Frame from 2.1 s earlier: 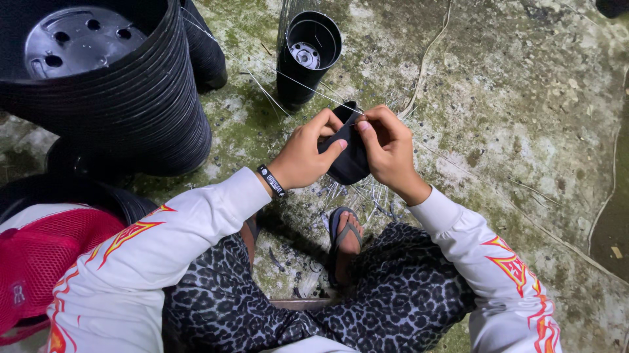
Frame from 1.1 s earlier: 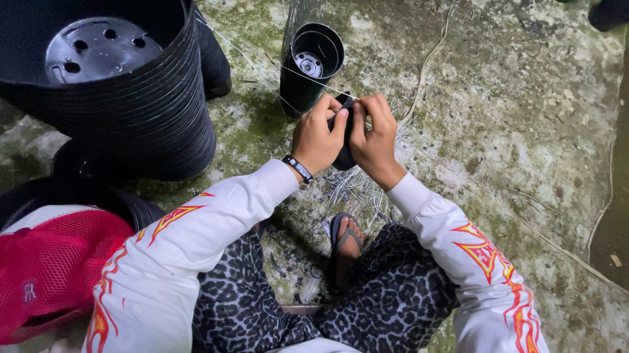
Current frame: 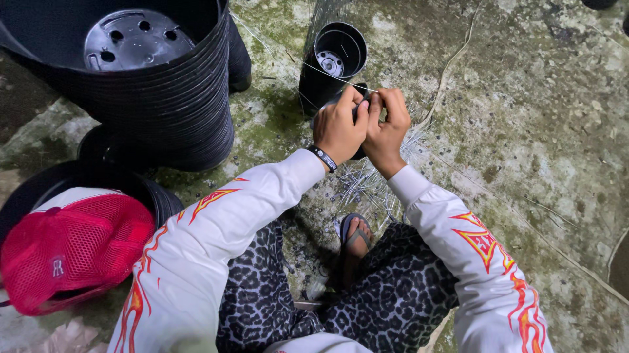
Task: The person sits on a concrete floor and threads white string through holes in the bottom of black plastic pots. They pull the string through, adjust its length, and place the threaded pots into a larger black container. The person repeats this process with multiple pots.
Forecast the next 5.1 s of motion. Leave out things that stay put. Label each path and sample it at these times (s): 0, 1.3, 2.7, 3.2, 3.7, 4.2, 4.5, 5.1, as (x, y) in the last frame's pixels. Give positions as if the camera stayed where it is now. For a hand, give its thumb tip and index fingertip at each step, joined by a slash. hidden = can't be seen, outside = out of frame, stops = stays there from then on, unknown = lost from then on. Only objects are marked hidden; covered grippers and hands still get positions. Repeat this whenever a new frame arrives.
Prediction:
small black plastic pot: (349, 122) (328, 132) (333, 158) (336, 156) (341, 195) (381, 137) (384, 134) (378, 132)
thin white wire string: (313, 68) (322, 70) (347, 99) (355, 93) (379, 143) (437, 101) (415, 93) (407, 92)
left hand: (367, 103)/(358, 103) (353, 121)/(346, 117) (353, 165)/(348, 158) (356, 168)/(352, 159) (360, 202)/(360, 194) (383, 164)/(382, 161) (387, 159)/(384, 160) (387, 155)/(384, 154)
right hand: (374, 96)/(375, 95) (362, 117)/(365, 122) (366, 165)/(363, 159) (367, 169)/(364, 162) (376, 197)/(372, 200) (394, 168)/(394, 164) (394, 163)/(397, 159) (389, 164)/(392, 157)

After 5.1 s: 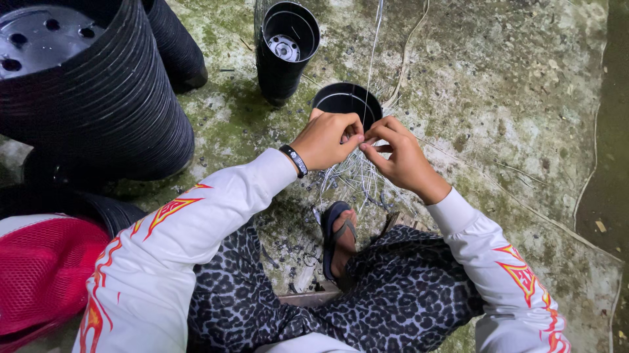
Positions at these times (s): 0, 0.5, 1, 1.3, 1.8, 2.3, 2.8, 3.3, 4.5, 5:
small black plastic pot: (347, 116) (350, 111) (351, 114) (355, 108) (350, 123) (353, 124) (352, 121) (349, 128) (349, 131) (348, 120)
thin white wire string: (371, 71) (381, 72) (377, 70) (387, 66) (384, 68) (388, 68) (383, 65) (373, 67) (397, 60) (396, 64)
left hand: (359, 139)/(356, 137) (361, 142)/(357, 139) (364, 141)/(359, 137) (362, 137)/(357, 132) (359, 135)/(353, 120) (364, 132)/(360, 116) (363, 131)/(360, 128) (364, 128)/(360, 126) (363, 129)/(367, 127) (360, 125)/(354, 122)
right hand: (362, 148)/(364, 140) (362, 150)/(365, 140) (365, 144)/(370, 137) (363, 140)/(369, 137) (361, 140)/(367, 139) (362, 138)/(369, 138) (364, 134)/(369, 132) (365, 131)/(372, 132) (366, 128)/(372, 131) (367, 129)/(366, 126)

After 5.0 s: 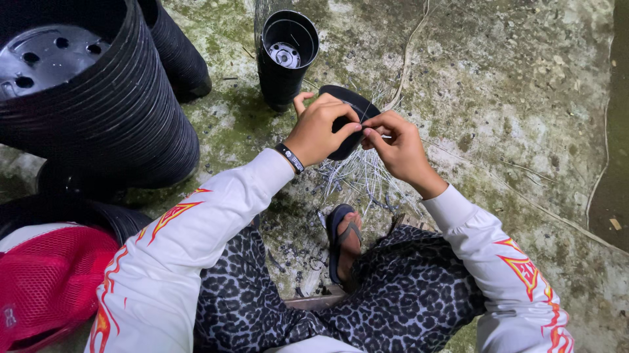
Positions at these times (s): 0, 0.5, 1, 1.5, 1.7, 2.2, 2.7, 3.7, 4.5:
small black plastic pot: (346, 123) (344, 130) (354, 141) (358, 156) (360, 161) (353, 157) (354, 169) (363, 140) (363, 143)
thin white wire string: (391, 67) (411, 69) (415, 71) (397, 68) (392, 66) (400, 71) (355, 84) (347, 74) (334, 69)
left hand: (358, 127)/(352, 125) (360, 130)/(358, 126) (360, 137)/(360, 131) (365, 140)/(367, 132) (366, 142)/(367, 135) (362, 142)/(361, 131) (356, 147)/(359, 142) (366, 136)/(357, 131) (361, 140)/(359, 127)
right hand: (366, 131)/(364, 128) (366, 131)/(365, 130) (374, 125)/(369, 121) (374, 122)/(376, 130) (374, 124)/(375, 131) (374, 128)/(372, 131) (370, 148)/(370, 143) (364, 148)/(371, 142) (365, 151)/(371, 146)

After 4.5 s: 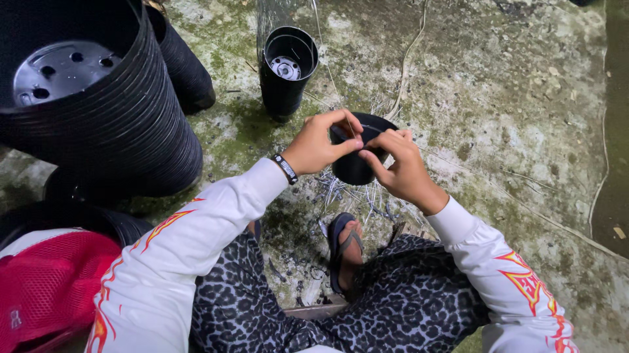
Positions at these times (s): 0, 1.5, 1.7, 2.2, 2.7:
small black plastic pot: (361, 148) (373, 149) (385, 163) (386, 168) (368, 133)
thin white wire string: (331, 76) (393, 56) (376, 64) (397, 42) (387, 73)
left hand: (359, 146)/(356, 133) (327, 101)/(325, 102) (319, 105)/(317, 95) (340, 158)/(354, 138) (341, 139)/(339, 126)
right hand: (362, 156)/(369, 151) (395, 142)/(401, 141) (421, 138)/(422, 141) (431, 135)/(422, 141) (399, 139)/(407, 124)

